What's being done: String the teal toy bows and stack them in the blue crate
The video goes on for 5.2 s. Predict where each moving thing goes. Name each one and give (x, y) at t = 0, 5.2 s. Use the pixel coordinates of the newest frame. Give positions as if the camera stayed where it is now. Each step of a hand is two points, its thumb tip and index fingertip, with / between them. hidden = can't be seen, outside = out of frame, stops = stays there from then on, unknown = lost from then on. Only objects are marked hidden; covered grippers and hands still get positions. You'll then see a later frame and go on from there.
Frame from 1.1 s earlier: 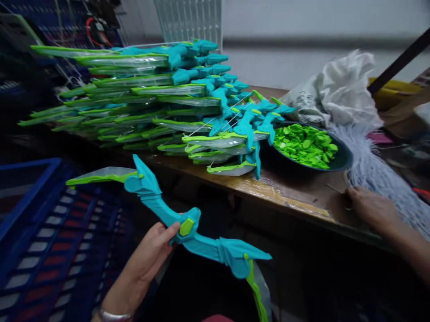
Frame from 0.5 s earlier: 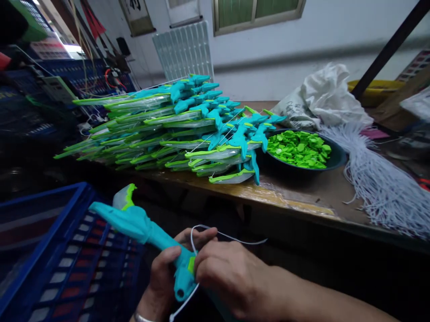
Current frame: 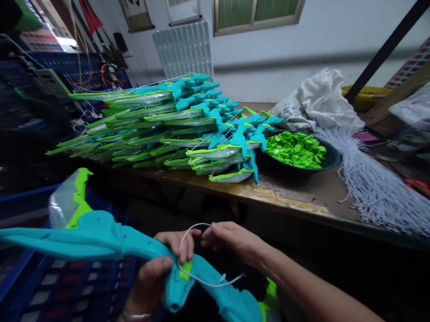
white bowstring: (183, 241) (187, 263)
right hand: (208, 226)/(203, 244) (126, 275)/(114, 263)

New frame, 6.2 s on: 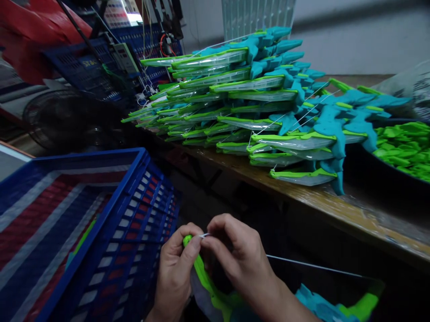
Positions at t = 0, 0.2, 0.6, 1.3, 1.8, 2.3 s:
teal and green toy bow: (286, 313) (289, 314) (288, 314) (290, 312) (292, 313) (295, 310)
white bowstring: (289, 260) (290, 262) (285, 259) (290, 260) (302, 271) (300, 266)
left hand: (198, 236)/(200, 241) (197, 237)/(201, 243) (200, 232)/(198, 242) (201, 230)/(201, 235) (201, 233)/(204, 243) (204, 225)/(204, 243)
right hand: (206, 235)/(208, 242) (204, 234)/(208, 244) (205, 238)/(208, 252) (209, 233)/(209, 239) (211, 238)/(202, 240) (216, 232)/(211, 239)

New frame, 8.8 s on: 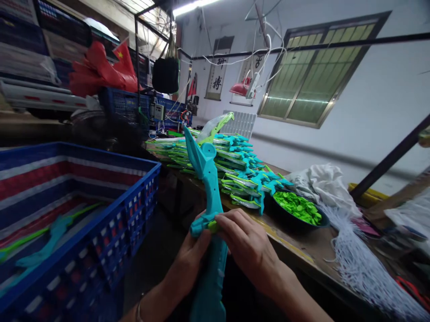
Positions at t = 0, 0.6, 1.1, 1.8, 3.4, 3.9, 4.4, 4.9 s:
teal and green toy bow: (212, 224) (224, 228) (226, 213) (223, 210) hidden hidden hidden (217, 210)
small green plastic cap: (212, 225) (225, 230) (225, 216) (223, 213) hidden hidden hidden hidden
small green plastic cap: hidden hidden hidden hidden hidden hidden (269, 188) (219, 204)
left hand: (204, 229)/(209, 216) (223, 235)/(225, 221) (226, 215)/(228, 211) (225, 219)/(224, 213) unknown
right hand: (218, 232)/(213, 226) (232, 234)/(229, 227) (226, 219)/(224, 205) (226, 208)/(222, 207) (275, 192)/(272, 195) (288, 207)/(289, 208) (268, 188)/(270, 190) (222, 203)/(222, 203)

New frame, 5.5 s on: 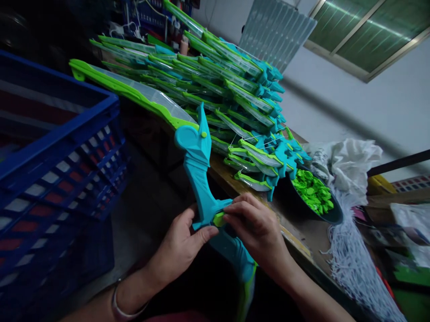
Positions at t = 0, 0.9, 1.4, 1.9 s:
teal and green toy bow: (214, 215) (218, 221) (202, 221) (209, 228)
small green plastic cap: hidden hidden (202, 223) (209, 231)
right hand: (225, 215)/(222, 218) (215, 238)/(223, 218) (316, 231)/(326, 242) (345, 247)/(345, 255)

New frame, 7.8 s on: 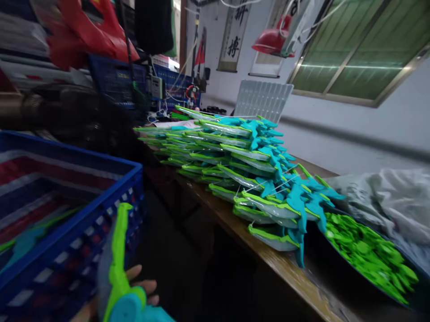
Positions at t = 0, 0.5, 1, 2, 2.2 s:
teal and green toy bow: (138, 313) (133, 319) outside outside outside
white bowstring: hidden hidden (173, 269) (122, 319) (122, 319)

